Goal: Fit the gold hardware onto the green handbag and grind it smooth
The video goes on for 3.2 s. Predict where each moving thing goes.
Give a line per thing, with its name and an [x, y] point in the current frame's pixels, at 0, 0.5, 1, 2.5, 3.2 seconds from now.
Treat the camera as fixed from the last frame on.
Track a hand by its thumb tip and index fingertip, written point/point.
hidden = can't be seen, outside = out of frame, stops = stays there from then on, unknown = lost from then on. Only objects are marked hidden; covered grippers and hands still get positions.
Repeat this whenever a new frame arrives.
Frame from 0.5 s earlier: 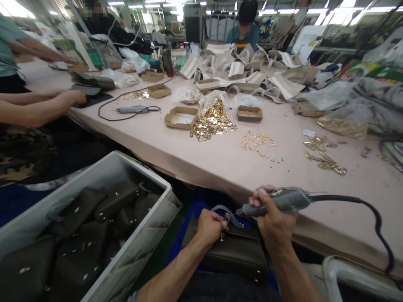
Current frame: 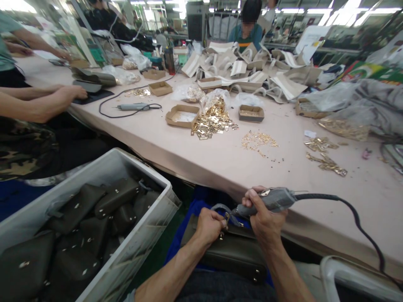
grey corded rotary tool: [267, 202] [256, 203] [251, 204] [255, 207] [337, 208]
right hand: [250, 191]/[254, 190] [237, 196]/[241, 193] [230, 203]/[233, 202] [233, 206]/[238, 205] [318, 205]/[318, 199]

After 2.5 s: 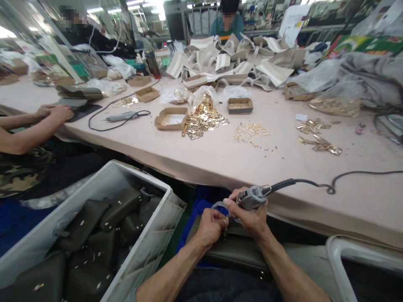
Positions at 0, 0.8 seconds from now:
grey corded rotary tool: [248, 200] [324, 190]
right hand: [227, 202]/[232, 200] [306, 190]/[305, 183]

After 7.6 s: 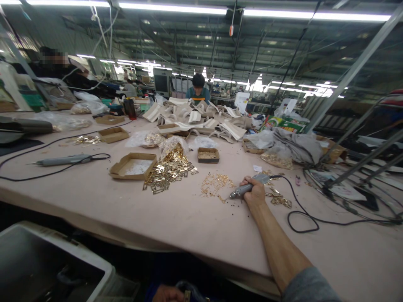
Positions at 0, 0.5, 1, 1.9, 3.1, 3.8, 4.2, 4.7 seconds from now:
grey corded rotary tool: [250, 186] [250, 185] [266, 190] outside outside outside [195, 296] [210, 296]
gold metal clasp: hidden hidden [183, 301] outside outside hidden hidden outside
right hand: [246, 179]/[250, 177] [246, 178]/[250, 177] [265, 183]/[270, 179] outside/[212, 290] outside outside outside outside/[193, 291]

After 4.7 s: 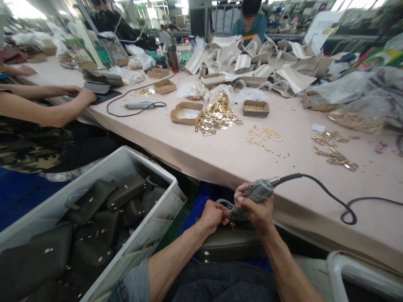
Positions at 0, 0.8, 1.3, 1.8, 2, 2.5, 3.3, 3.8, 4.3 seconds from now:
grey corded rotary tool: [254, 194] [262, 195] [263, 196] [266, 197] [265, 199] [262, 200] [256, 200] [243, 196] [238, 200]
right hand: [239, 197]/[241, 189] [250, 193]/[253, 188] [250, 193]/[254, 188] [253, 194]/[257, 189] [252, 195]/[256, 190] [249, 196]/[252, 191] [239, 198]/[243, 193] [229, 199]/[229, 194] [222, 213]/[226, 205]

